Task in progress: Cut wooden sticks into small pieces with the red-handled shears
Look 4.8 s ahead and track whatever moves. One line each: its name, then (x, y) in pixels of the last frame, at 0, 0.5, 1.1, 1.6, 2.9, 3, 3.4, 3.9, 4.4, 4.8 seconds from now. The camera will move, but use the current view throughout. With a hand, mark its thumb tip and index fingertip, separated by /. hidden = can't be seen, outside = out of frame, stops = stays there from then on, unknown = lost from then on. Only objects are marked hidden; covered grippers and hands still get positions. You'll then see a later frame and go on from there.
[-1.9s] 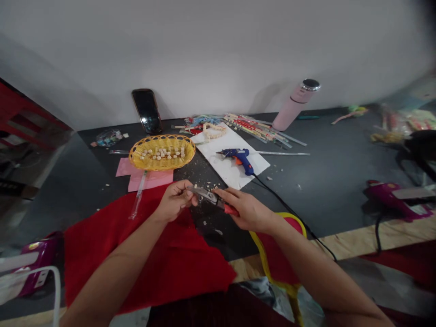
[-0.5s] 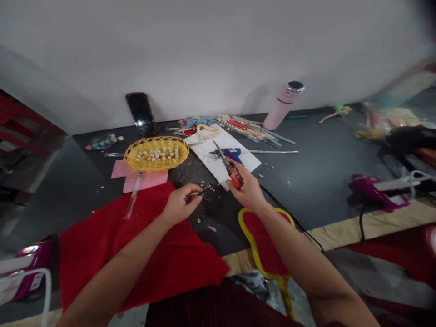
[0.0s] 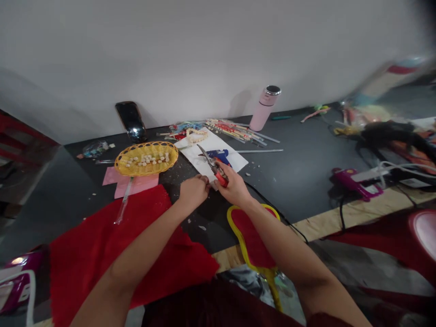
red-handled shears: (215, 169) (213, 171) (209, 182) (200, 188) (196, 189) stops
small wooden stick: (187, 190) (184, 185) (170, 182) (165, 182) stops
left hand: (210, 185)/(208, 185) (188, 186)/(187, 186) (174, 183)/(173, 182) (170, 182)/(169, 181) (168, 181)/(168, 182) (167, 181)/(167, 182) (171, 184)/(170, 185) (174, 184)/(171, 185) stops
right hand: (217, 181)/(215, 162) (215, 184)/(213, 165) (214, 191)/(207, 179) (212, 199)/(200, 193) (205, 198)/(199, 192) (205, 198)/(199, 192) (205, 199)/(198, 193) (204, 200)/(198, 196) (205, 200)/(202, 199) (205, 199)/(202, 198)

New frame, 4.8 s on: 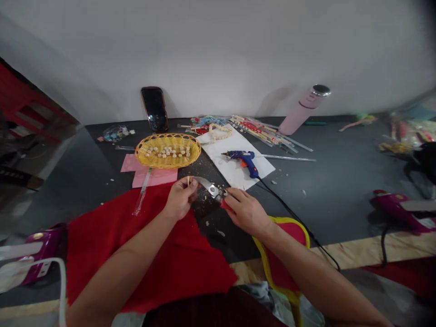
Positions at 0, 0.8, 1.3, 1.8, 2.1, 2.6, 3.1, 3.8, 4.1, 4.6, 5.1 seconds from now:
red-handled shears: (219, 194) (220, 194) (218, 196) (228, 187) (225, 191) (220, 192) (220, 194) (236, 180) (237, 180) (235, 181) (234, 182)
small wooden stick: (189, 181) (189, 180) (189, 181) (188, 180) (188, 180) (184, 179) (185, 180) (196, 183) (195, 177) (196, 177) (198, 181)
left hand: (199, 181)/(196, 185) (199, 180)/(195, 186) (199, 181)/(196, 186) (200, 181)/(198, 183) (199, 181)/(196, 181) (198, 180)/(192, 180) (198, 181)/(193, 181) (208, 189)/(205, 186) (198, 178)/(200, 177) (198, 180)/(200, 177) (202, 183)/(199, 181)
right hand: (228, 204)/(224, 201) (228, 205)/(224, 200) (227, 208)/(218, 188) (232, 198)/(230, 193) (233, 204)/(226, 198) (230, 205)/(224, 200) (227, 207)/(223, 205) (236, 191)/(236, 189) stops

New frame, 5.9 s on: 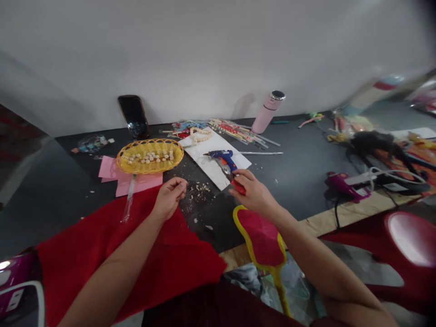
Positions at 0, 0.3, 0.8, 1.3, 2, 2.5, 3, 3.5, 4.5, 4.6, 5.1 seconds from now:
red-handled shears: (232, 179) (239, 186) (244, 176) (238, 185) (229, 179) stops
small wooden stick: (184, 183) (186, 183) (186, 183) (187, 183) (187, 182) (195, 190) (196, 190) (197, 189) (185, 179) (186, 179) (195, 187)
blue hot glue gun: (225, 157) (225, 157) (230, 155) (234, 153) stops
white sheet of paper: (216, 157) (216, 157) (220, 156) (222, 151) stops
left hand: (187, 183)/(187, 185) (188, 184)/(188, 186) (188, 184)/(188, 186) (189, 184)/(189, 187) (188, 184)/(189, 180) (197, 193)/(192, 183) (198, 193)/(194, 186) (196, 192)/(194, 187) (185, 182)/(187, 177) (186, 183)/(188, 179) (194, 189)/(197, 188)
right hand: (233, 191)/(234, 187) (242, 198)/(242, 193) (245, 186)/(245, 182) (240, 194)/(239, 190) (227, 187)/(226, 180) (199, 191)/(198, 191) (202, 189)/(199, 190) (203, 188)/(199, 189) (194, 198)/(194, 199) (195, 195)/(195, 196) (201, 187)/(199, 189)

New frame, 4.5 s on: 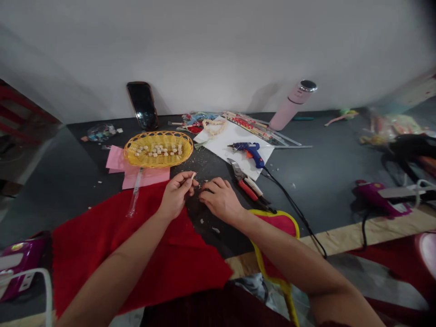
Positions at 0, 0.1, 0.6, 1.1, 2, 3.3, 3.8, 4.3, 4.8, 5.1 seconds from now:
small wooden stick: (193, 177) (194, 177) (204, 187) (205, 189) (206, 191) (202, 194) (207, 189) (206, 192) stops
left hand: (193, 180)/(195, 175) (195, 181)/(197, 176) (203, 189)/(206, 187) (205, 191)/(206, 193) (206, 193)/(208, 194) (207, 196)/(207, 194) (207, 193)/(206, 195) (207, 194)/(204, 199) (210, 195)/(208, 199) (209, 197)/(207, 195)
right hand: (202, 197)/(202, 198) (203, 195)/(203, 196) (211, 187)/(208, 190) (210, 190)/(207, 192) (211, 192)/(209, 194) (212, 188)/(211, 192) (213, 188)/(208, 189) (210, 196)/(205, 191) (210, 193)/(211, 196) (211, 191)/(213, 196)

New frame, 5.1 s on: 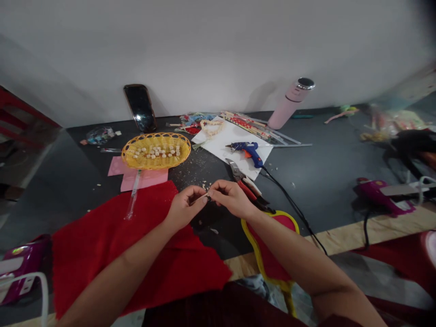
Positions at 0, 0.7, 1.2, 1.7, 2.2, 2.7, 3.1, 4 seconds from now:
red-handled shears: (242, 180) (242, 180) (242, 180) (242, 180) (242, 180) (241, 181) (240, 167) (212, 188)
small wooden stick: (205, 194) (204, 195) (205, 195) (202, 187) (198, 185) (196, 183) (192, 181) (186, 175)
left hand: (207, 198)/(205, 196) (205, 197)/(201, 200) (206, 198)/(203, 201) (201, 191)/(200, 196) (197, 188)/(197, 190) (196, 187)/(196, 189) (193, 183)/(193, 186) (187, 179)/(187, 180)
right hand: (208, 192)/(211, 197) (208, 192)/(211, 198) (209, 193)/(211, 198) (210, 191)/(208, 193) (222, 181)/(215, 174) (241, 190)/(244, 185) (233, 180)/(229, 171) (226, 202)/(215, 195)

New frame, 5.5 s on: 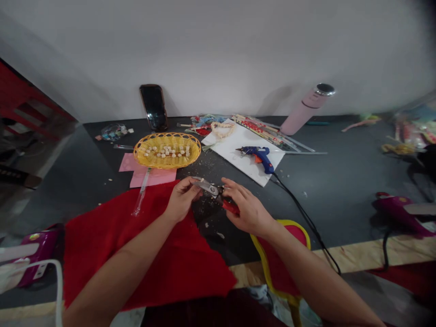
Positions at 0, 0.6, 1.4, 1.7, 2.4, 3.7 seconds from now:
left hand: (201, 186)/(201, 186) (202, 190)/(202, 195) (203, 193)/(199, 199) (203, 190)/(203, 192) (204, 191)/(201, 195) (204, 193)/(205, 194)

